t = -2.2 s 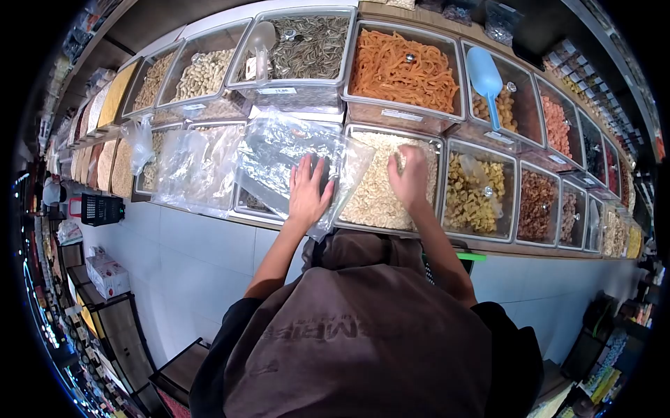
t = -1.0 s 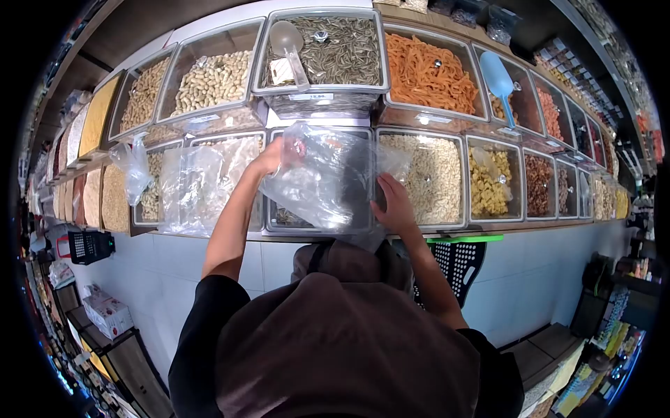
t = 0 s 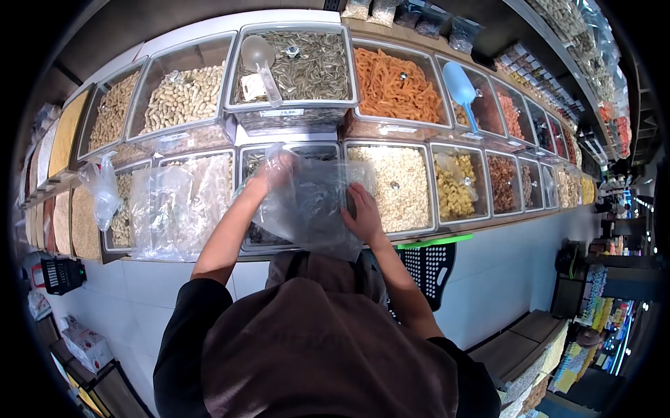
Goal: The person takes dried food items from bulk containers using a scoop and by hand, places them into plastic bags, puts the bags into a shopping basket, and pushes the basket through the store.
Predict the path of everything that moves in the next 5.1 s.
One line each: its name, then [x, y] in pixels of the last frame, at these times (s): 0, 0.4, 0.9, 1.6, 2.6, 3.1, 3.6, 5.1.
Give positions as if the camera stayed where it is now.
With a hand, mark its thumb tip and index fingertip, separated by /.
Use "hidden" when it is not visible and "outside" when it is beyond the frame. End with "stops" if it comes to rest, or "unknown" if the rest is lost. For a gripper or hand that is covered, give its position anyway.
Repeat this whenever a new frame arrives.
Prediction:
clear bin lid with metal knob: [401, 79] [401, 79] [401, 79] [403, 81] [428, 72] [459, 64] [424, 71] [398, 80]
orange dried food strip: hidden hidden hidden [368, 125] [355, 112] [370, 107] hidden hidden
left hand: [294, 159]/[294, 170] [280, 184]/[281, 178] [290, 164]/[284, 159] [366, 136]/[365, 133] [356, 120]/[352, 119] [373, 112]/[367, 110] [391, 116]/[371, 96] [331, 188]/[318, 167]
right hand: [344, 209]/[351, 188] [353, 209]/[358, 188] [400, 120]/[409, 106] [400, 74]/[404, 73] [425, 73]/[433, 72] [464, 62]/[472, 62] [430, 69]/[433, 68] [382, 150]/[392, 124]

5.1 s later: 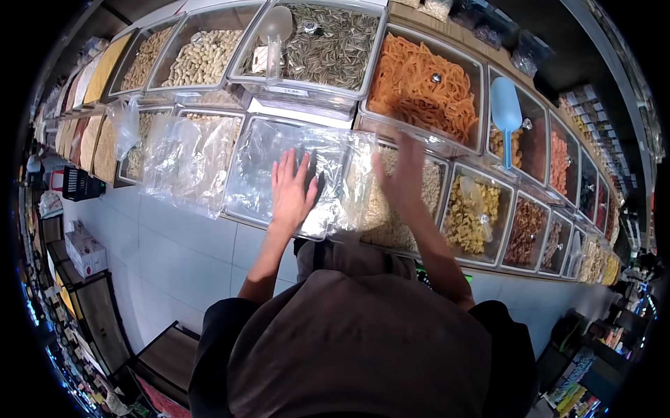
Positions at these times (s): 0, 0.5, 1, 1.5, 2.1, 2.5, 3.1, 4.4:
black shopping basket with green handle: [431, 278] [431, 278] [431, 278] [431, 278] [431, 278] [431, 278] [413, 298] [392, 338]
left hand: [315, 181]/[308, 156] [315, 187]/[308, 161] [274, 162]/[269, 138] [275, 154]/[271, 130] [330, 269]/[331, 264] [319, 271]/[311, 269] [300, 284]/[300, 281] [277, 325]/[274, 321]
right hand: [375, 156]/[395, 130] [320, 214]/[326, 186] [320, 212]/[324, 186] [307, 208]/[317, 189] [350, 274]/[357, 271] [402, 277]/[403, 276] [442, 261]/[444, 261] [383, 330]/[380, 330]

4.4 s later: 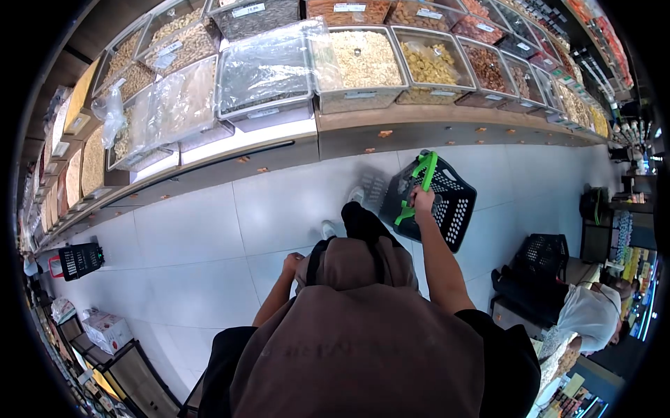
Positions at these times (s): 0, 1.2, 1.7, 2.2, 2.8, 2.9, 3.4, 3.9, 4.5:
black shopping basket with green handle: [431, 201] [433, 210] [389, 222] [369, 223] [358, 225] [356, 224] [344, 224] [321, 219] [313, 220]
left hand: [307, 258]/[303, 258] [409, 250]/[412, 241] [393, 298]/[391, 291] [408, 295]/[395, 288] [410, 287]/[400, 279] [408, 284]/[400, 277] [416, 281]/[395, 273] [394, 257]/[378, 256] [377, 222]/[370, 228]
right hand: [416, 187]/[414, 188] [424, 274]/[422, 264] [421, 301]/[416, 290] [433, 267]/[434, 256] [436, 257]/[445, 239] [428, 251]/[441, 234] [414, 242]/[431, 219] [389, 220]/[393, 196] [372, 208]/[367, 183]

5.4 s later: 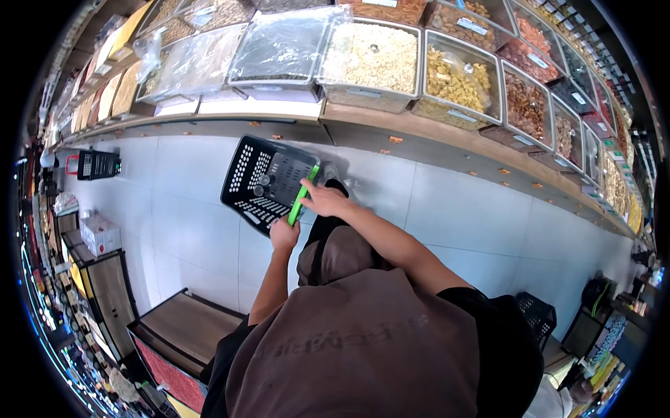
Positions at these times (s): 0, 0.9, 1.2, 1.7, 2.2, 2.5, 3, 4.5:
black shopping basket with green handle: [270, 184] [225, 164] [221, 163] [219, 159] [220, 159] [221, 159] [223, 158] [271, 158]
left hand: [297, 221]/[290, 221] [258, 198]/[258, 199] [255, 193]/[254, 196] [253, 187]/[251, 192] [254, 186]/[254, 188] [256, 183]/[254, 187] [262, 184]/[258, 189] [272, 180]/[269, 188]
right hand: [301, 201]/[304, 180] [266, 171]/[264, 168] [259, 166]/[258, 164] [256, 162]/[253, 159] [257, 158]/[253, 154] [259, 159]/[255, 155] [260, 157]/[258, 154] [421, 217]/[424, 216]

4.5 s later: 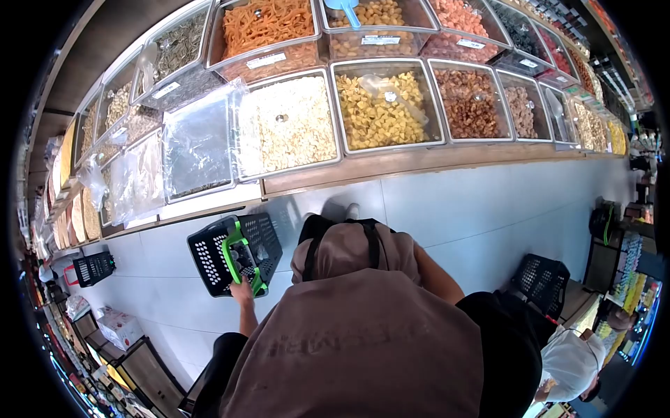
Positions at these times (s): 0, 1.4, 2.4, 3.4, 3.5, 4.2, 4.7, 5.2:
black shopping basket with green handle: [234, 254] [176, 280] [164, 265] [178, 282] [180, 282] [200, 292] [239, 300] [277, 299]
left hand: [243, 274]/[244, 280] [203, 287]/[204, 290] [195, 292]/[194, 294] [222, 299]/[223, 301] [227, 302]/[228, 304] [240, 308]/[240, 312] [278, 321]/[275, 324] [299, 337]/[292, 335]
right hand: [392, 252]/[396, 249] [200, 269]/[183, 263] [188, 270]/[188, 270] [214, 284]/[206, 276] [220, 285]/[213, 278] [230, 298]/[221, 289] [279, 313]/[272, 306] [314, 332]/[313, 327]

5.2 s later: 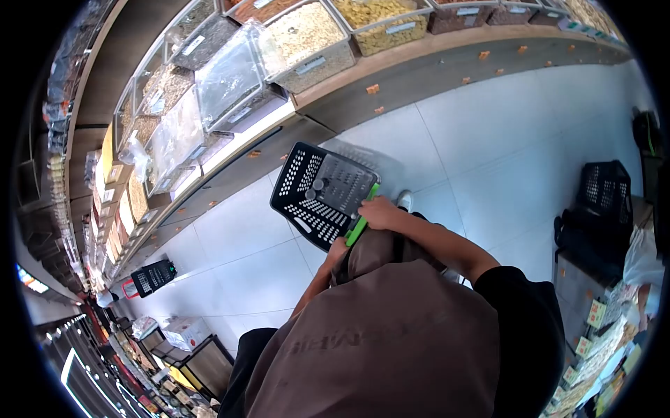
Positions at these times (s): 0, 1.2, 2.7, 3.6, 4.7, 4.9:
clear plastic bag: [232, 75] [232, 75] [232, 72] [441, 44] [467, 37] [457, 42]
black shopping basket with green handle: [323, 194] [388, 183] [468, 76] [512, 81] [526, 69] [521, 75]
left hand: [356, 244]/[349, 247] [350, 231]/[352, 221] [254, 59]/[254, 64] [468, 83]/[475, 79] [494, 73]/[495, 72] [488, 76]/[489, 75]
right hand: [369, 222]/[368, 218] [369, 248]/[373, 242] [456, 108]/[464, 112] [468, 97]/[474, 109] [497, 87]/[503, 96] [489, 90]/[494, 100]

